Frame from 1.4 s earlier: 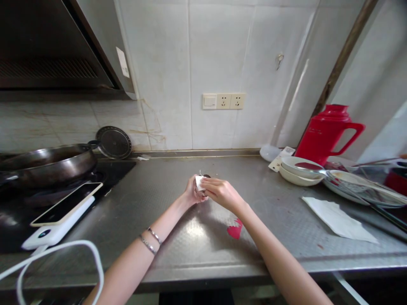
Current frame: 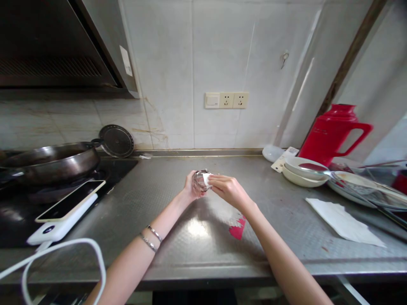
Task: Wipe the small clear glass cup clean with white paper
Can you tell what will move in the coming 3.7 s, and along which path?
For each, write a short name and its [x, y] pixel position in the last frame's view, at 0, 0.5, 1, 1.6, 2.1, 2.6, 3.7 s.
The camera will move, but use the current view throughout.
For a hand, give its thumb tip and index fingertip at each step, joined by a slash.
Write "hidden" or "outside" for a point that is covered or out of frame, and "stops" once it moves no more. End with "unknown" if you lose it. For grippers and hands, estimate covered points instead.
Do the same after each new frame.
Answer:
small clear glass cup: [200, 181] [199, 180] [200, 178] [203, 181] [211, 180] stops
small folded white paper: [207, 180] [206, 180] [208, 182] [222, 171] [220, 176] hidden hidden
left hand: [198, 170]/[209, 177] [196, 170]/[206, 176] [195, 169]/[206, 175] [207, 172]/[207, 172] [217, 193]/[208, 164] [218, 194]/[202, 163] [221, 193]/[203, 162]
right hand: [211, 186]/[206, 188] [212, 187]/[204, 189] [214, 182]/[207, 183] [225, 171]/[222, 170] [220, 174]/[214, 172] [214, 171]/[207, 169] [219, 165]/[207, 170]

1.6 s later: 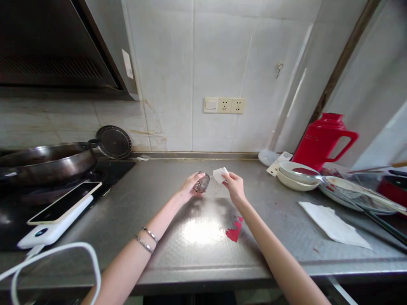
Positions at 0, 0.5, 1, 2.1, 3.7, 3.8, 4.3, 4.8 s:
small clear glass cup: [202, 184] [209, 183] [209, 183] [211, 183] [212, 182] [210, 181] [213, 182] [216, 185]
left hand: [205, 175]/[205, 175] [214, 196]/[207, 168] [216, 197]/[200, 167] [218, 196]/[202, 165] [220, 192]/[209, 177] [219, 190]/[206, 175] [222, 190]/[210, 176] [225, 198]/[216, 176]
right hand: [222, 174]/[220, 174] [218, 177]/[212, 175] [212, 174]/[205, 172] [217, 169]/[205, 174] [220, 168]/[209, 174] [219, 169]/[209, 173] [219, 174]/[212, 174] [217, 176]/[211, 174]

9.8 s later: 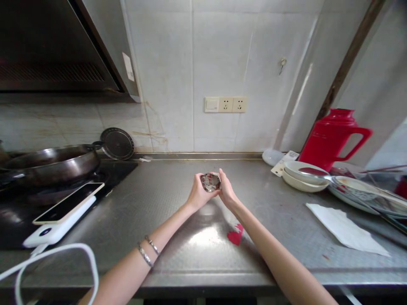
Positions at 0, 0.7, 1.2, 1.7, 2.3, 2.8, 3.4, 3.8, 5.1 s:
small clear glass cup: [211, 182] [212, 182] [210, 180] [209, 179] [206, 176] [204, 174] [203, 174] [203, 175] [217, 186]
small folded white paper: hidden hidden hidden [224, 181] [219, 186] [216, 186] [219, 185] [220, 180] [228, 191]
left hand: [219, 192]/[205, 175] [218, 190]/[206, 175] [215, 187]/[204, 173] [215, 186]/[206, 172] [210, 180]/[201, 169] [209, 177]/[199, 169] [208, 177]/[199, 168] [208, 181]/[200, 167] [221, 193]/[215, 178]
right hand: [219, 170]/[209, 175] [221, 170]/[212, 174] [218, 172]/[213, 173] [223, 178]/[220, 174] [218, 184]/[214, 178] [220, 186]/[216, 180] [216, 179]/[216, 178] [220, 179]/[218, 182] [225, 168]/[210, 174]

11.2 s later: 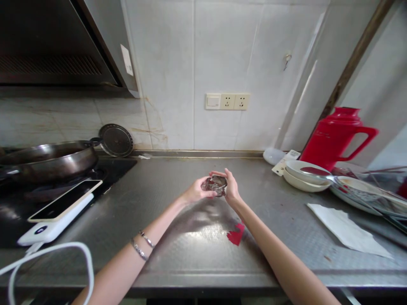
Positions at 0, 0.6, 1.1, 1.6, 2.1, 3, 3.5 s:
left hand: [218, 195]/[218, 180] [221, 188]/[211, 176] [220, 192]/[217, 176] [219, 188]/[209, 175] [223, 191]/[215, 178] [219, 189]/[210, 172] [221, 184]/[218, 176]

